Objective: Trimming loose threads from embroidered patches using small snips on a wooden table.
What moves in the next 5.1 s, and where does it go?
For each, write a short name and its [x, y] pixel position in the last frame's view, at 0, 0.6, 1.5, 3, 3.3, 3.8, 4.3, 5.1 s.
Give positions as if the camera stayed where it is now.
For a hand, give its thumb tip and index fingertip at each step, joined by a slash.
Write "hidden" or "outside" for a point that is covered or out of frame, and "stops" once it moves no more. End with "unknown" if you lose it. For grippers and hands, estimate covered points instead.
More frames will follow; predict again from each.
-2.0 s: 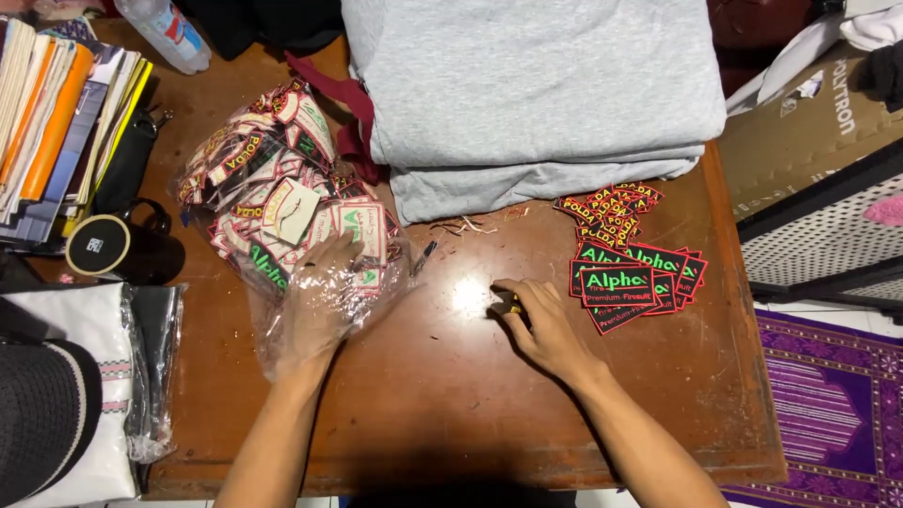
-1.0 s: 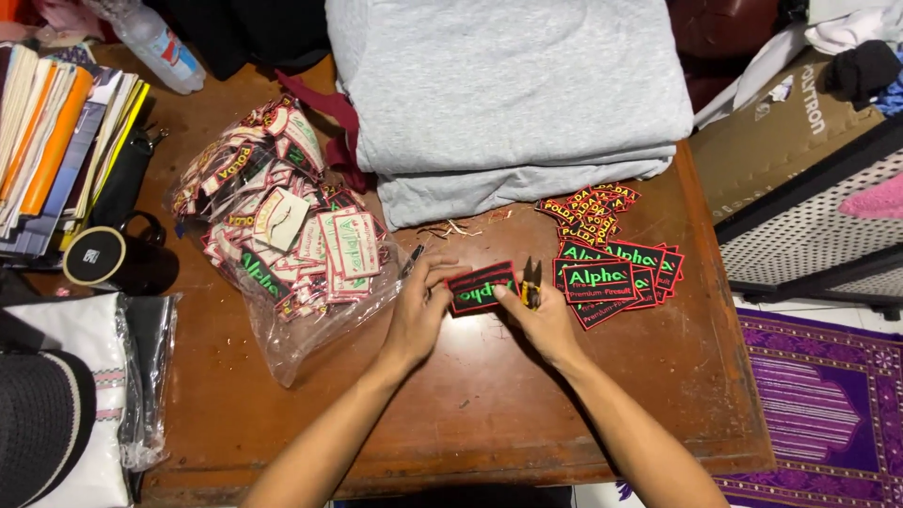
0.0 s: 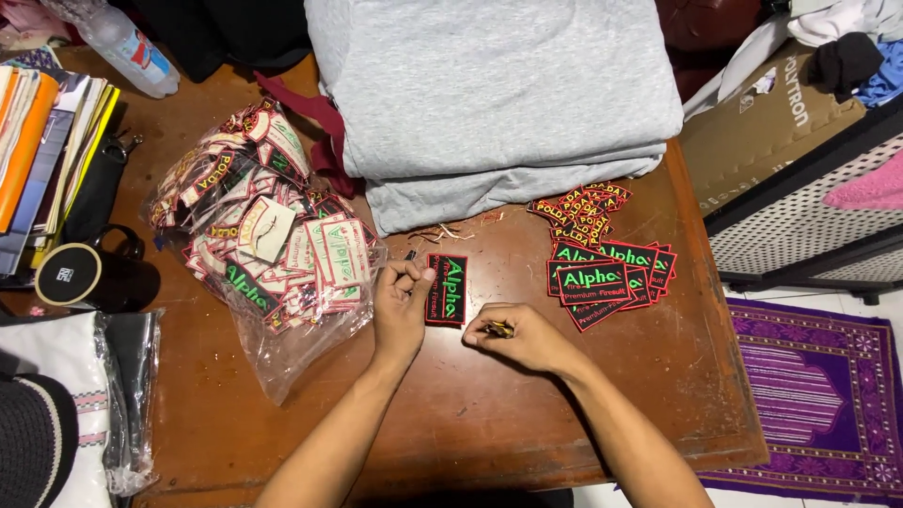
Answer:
black Alpha patch with white back: [446, 291] [451, 285] [482, 283] [432, 255] [459, 269] [453, 287] [461, 289] [447, 288]
yellow-handled thread snips: [497, 329] [502, 315] [524, 293] [518, 272] [513, 282] [507, 283] [505, 289] [504, 300]
left hand: [428, 271]/[418, 276] [426, 275]/[423, 243] [460, 293]/[462, 274] [398, 262]/[409, 258] [434, 276]/[435, 262] [447, 286]/[453, 274] [442, 284]/[457, 276] [433, 279]/[447, 272]
right hand: [469, 344]/[464, 336] [466, 317]/[470, 308] [481, 298]/[498, 277] [480, 234]/[491, 257] [498, 259]/[483, 249] [466, 288]/[471, 281] [468, 295]/[477, 282] [478, 290]/[479, 292]

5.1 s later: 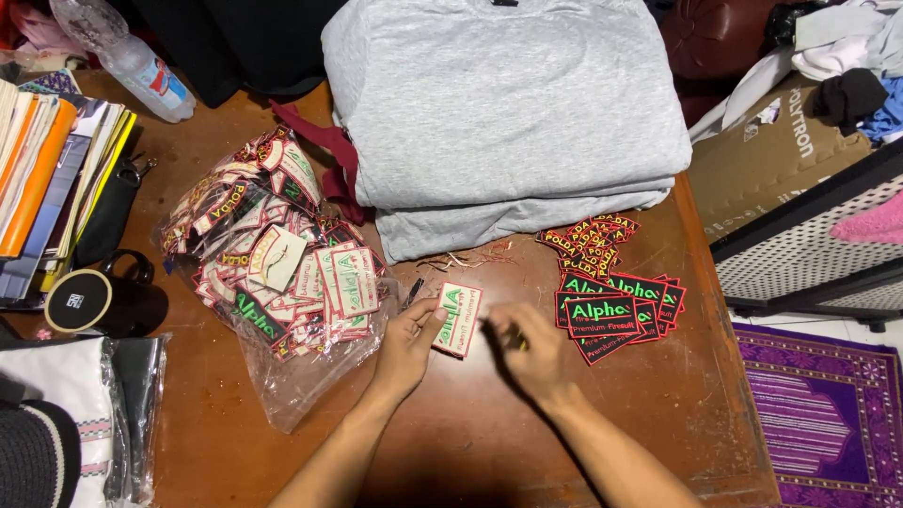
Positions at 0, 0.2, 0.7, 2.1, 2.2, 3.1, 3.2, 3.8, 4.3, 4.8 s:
black Alpha patch with white back: [456, 320] [468, 332] [473, 347] [466, 350] stops
yellow-handled thread snips: [514, 336] [522, 315] [517, 324] [520, 321] [520, 321] [522, 314] [520, 313] [514, 316] stops
left hand: [443, 311]/[457, 304] [453, 322]/[470, 316] [476, 340]/[482, 330] [463, 318]/[472, 320] [465, 318]/[472, 321] [470, 324]/[477, 324] stops
right hand: [488, 325]/[488, 327] [492, 315]/[494, 294] [486, 313]/[483, 316] [519, 337]/[505, 309] [516, 337]/[505, 312] [517, 328]/[504, 310] [520, 326]/[504, 311] [512, 327]/[496, 315] [510, 328]/[494, 317] [505, 331]/[491, 317]

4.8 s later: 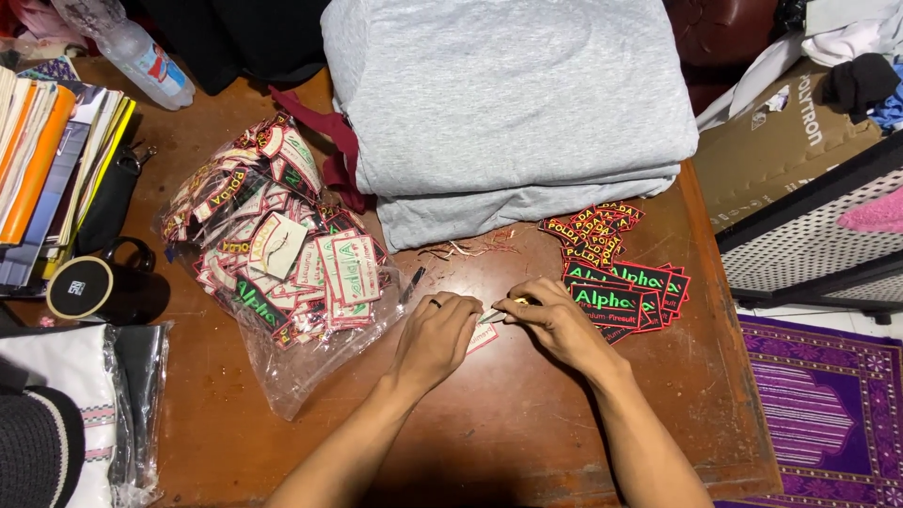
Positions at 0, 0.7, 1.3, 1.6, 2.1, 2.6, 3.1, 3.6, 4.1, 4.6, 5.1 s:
left hand: [474, 315]/[479, 315] [474, 314]/[478, 314] [466, 313]/[473, 303] [468, 337]/[469, 322] [470, 337]/[460, 326] [468, 337]/[457, 329] [467, 336]/[460, 328] [474, 334]/[484, 327] [479, 329]/[485, 329] stops

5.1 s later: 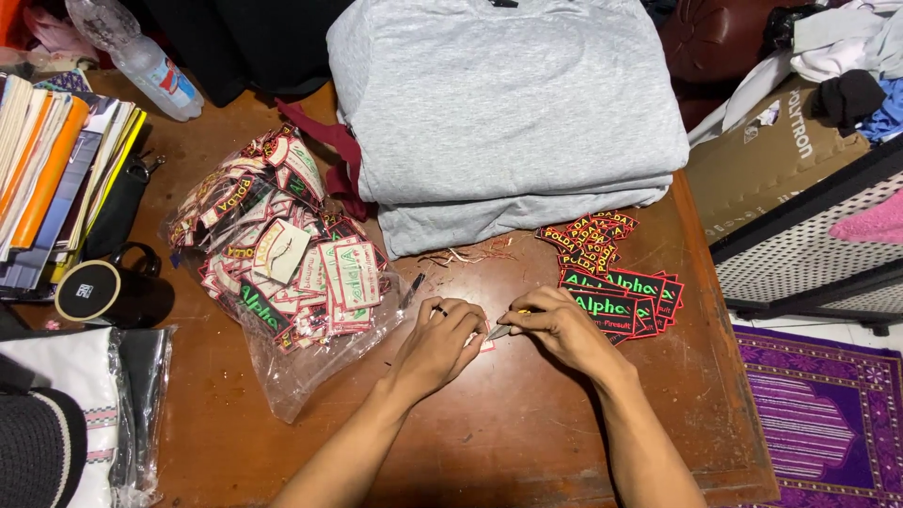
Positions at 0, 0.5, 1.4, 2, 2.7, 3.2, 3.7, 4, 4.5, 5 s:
left hand: [482, 335]/[479, 336] [483, 334]/[477, 336] [465, 331]/[469, 329] [466, 338]/[471, 333] [475, 331]/[469, 336] [476, 330]/[472, 335] [473, 327]/[470, 330] [474, 327]/[469, 329] [469, 327]/[467, 327] [462, 326]/[475, 314]

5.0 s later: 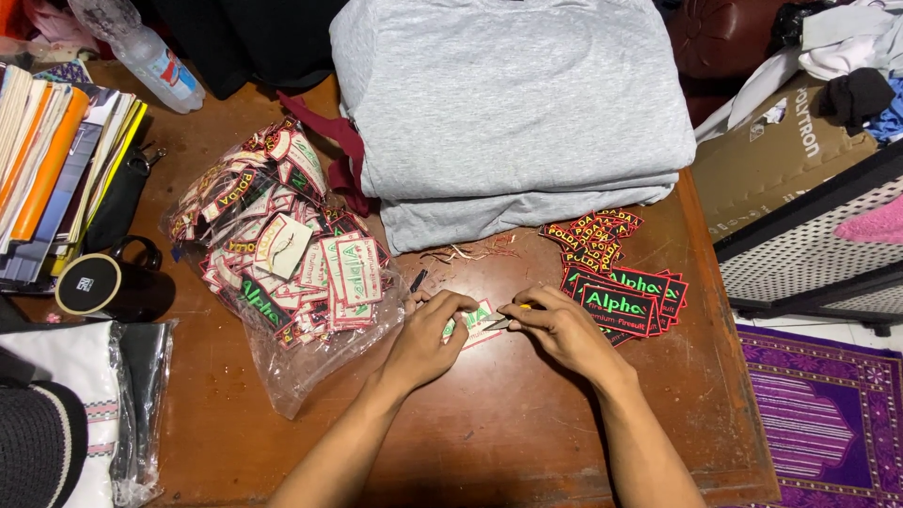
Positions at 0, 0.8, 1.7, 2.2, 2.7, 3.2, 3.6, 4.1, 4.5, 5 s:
left hand: [465, 322]/[478, 312] [475, 322]/[470, 322] [477, 321]/[468, 323] [437, 299]/[438, 306] [468, 335]/[473, 326] [467, 337]/[473, 326] [460, 330]/[473, 326] [467, 335]/[471, 323] [482, 328]/[470, 323] [470, 318]/[466, 321]

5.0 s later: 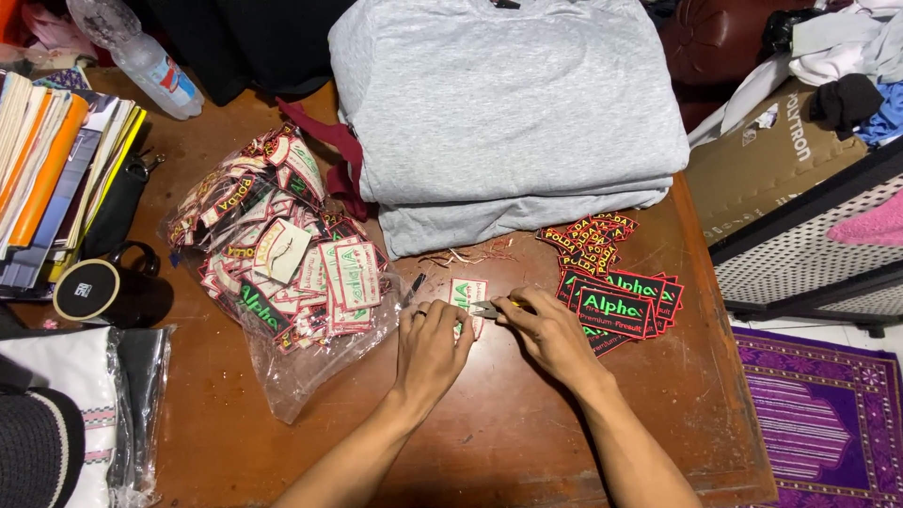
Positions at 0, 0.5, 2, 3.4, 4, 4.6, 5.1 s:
yellow-handled thread snips: [499, 309] [498, 309] [506, 325] [507, 322] [511, 319] [501, 357] [517, 305]
left hand: [468, 321]/[464, 323] [468, 323]/[464, 325] [472, 322]/[467, 325] [468, 321]/[463, 325] [467, 321]/[473, 313] [461, 321]/[474, 314] [484, 343]/[482, 337]
right hand: [504, 319]/[493, 303] [505, 317]/[489, 304] [503, 334]/[491, 325] [506, 329]/[496, 319] [511, 325]/[500, 315] [506, 365]/[488, 359] [521, 316]/[514, 298]

